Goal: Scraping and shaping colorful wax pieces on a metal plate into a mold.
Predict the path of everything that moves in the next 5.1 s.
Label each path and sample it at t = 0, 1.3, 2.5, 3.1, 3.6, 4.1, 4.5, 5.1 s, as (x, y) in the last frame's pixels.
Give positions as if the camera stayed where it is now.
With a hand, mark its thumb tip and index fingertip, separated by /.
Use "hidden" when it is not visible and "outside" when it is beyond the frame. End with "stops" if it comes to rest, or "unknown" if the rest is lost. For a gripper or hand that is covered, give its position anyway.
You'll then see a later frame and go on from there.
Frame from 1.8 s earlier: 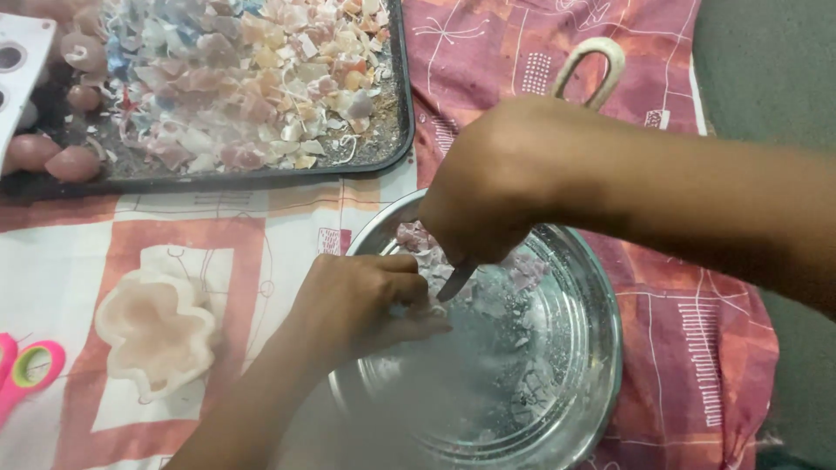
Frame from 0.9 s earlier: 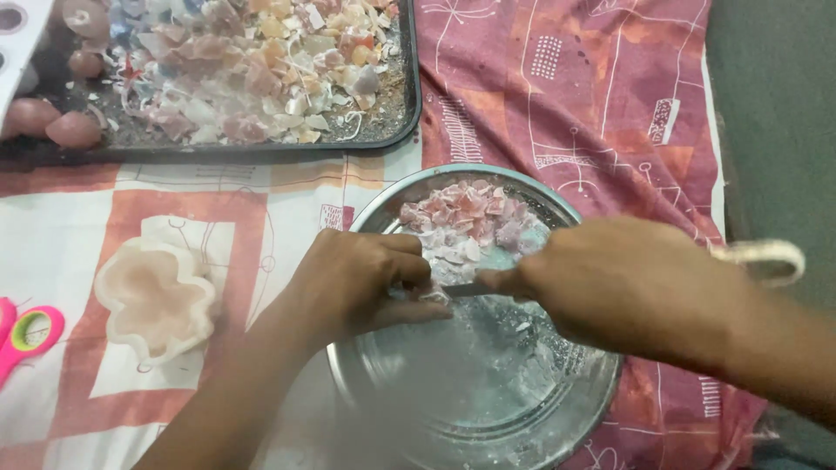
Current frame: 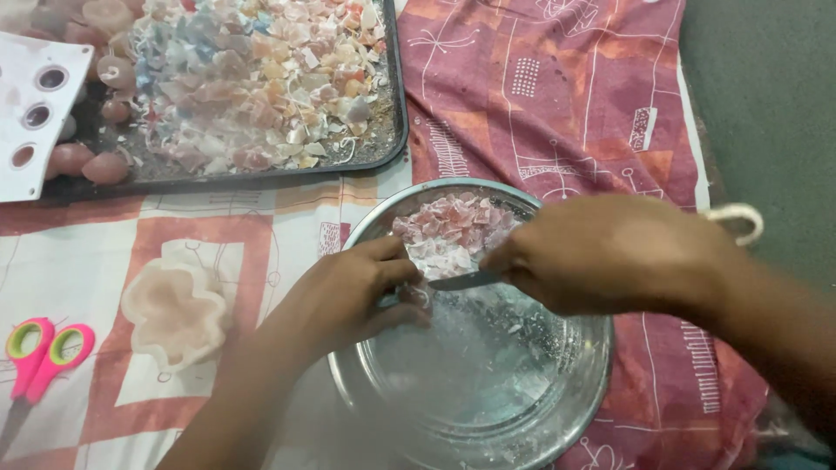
knife with cream looped handle: (536, 268) (553, 316) (478, 292) (461, 310) (459, 310) (462, 311) (466, 303) (459, 282)
small pink wax chunk: (415, 295) (404, 292) (396, 291) (410, 297) (422, 293) stops
left hand: (423, 323)/(414, 287) (410, 322)/(418, 261) (421, 322)/(411, 237) (431, 324)/(385, 245) (493, 210)/(465, 149) (484, 214)/(461, 155) (479, 212)/(461, 156) (466, 189)/(453, 141)
right hand: (508, 265)/(494, 276) (566, 334)/(539, 307) (478, 311)/(478, 284) (459, 329)/(464, 301) (460, 334)/(469, 315) (467, 336)/(475, 315) (470, 322)/(470, 297) (473, 301)/(472, 285)

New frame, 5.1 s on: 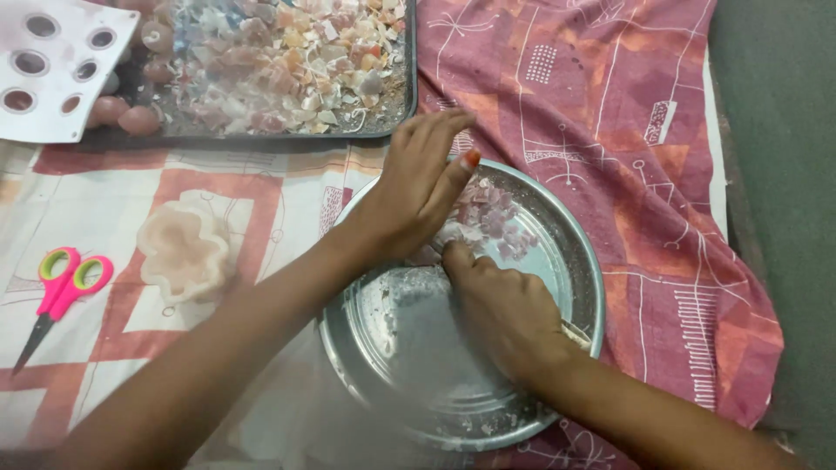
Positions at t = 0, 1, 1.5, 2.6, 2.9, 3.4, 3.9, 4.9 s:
knife with cream looped handle: (460, 266) (463, 300) (452, 295) (455, 310) (454, 306) (454, 310) (455, 295) (450, 306)
small pink wax chunk: (423, 256) (409, 286) (411, 287) (412, 291) hidden hidden hidden (401, 293)
left hand: (469, 170)/(461, 124) (428, 314)/(396, 273) (423, 306)/(401, 282) (418, 272)/(405, 264) (491, 204)/(477, 143) (481, 227)/(473, 166) (440, 272)/(420, 227) (403, 320)/(397, 279)
right hand: (472, 285)/(473, 270) (467, 322)/(469, 302) (454, 314)/(465, 301) (461, 340)/(469, 319) (461, 335)/(469, 310) (461, 336)/(467, 315) (462, 324)/(473, 312) (453, 325)/(460, 311)

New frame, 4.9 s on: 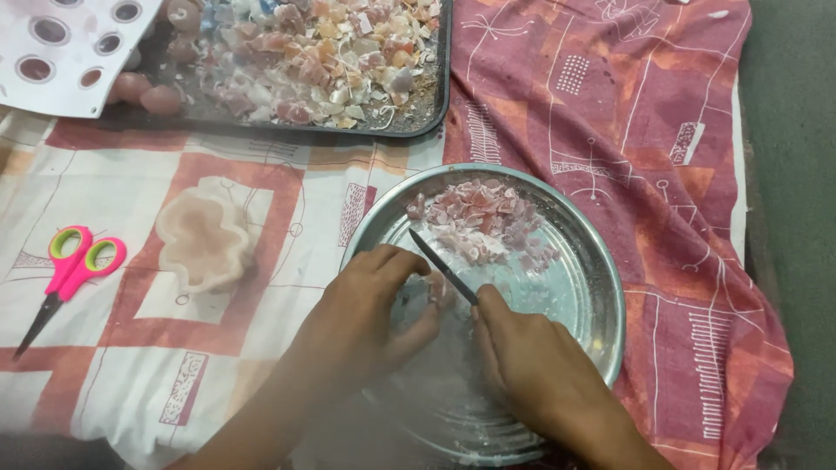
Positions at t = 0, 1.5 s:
left hand: (434, 315)/(429, 273) (459, 269)/(428, 253)
right hand: (480, 322)/(485, 309) (477, 341)/(485, 321)

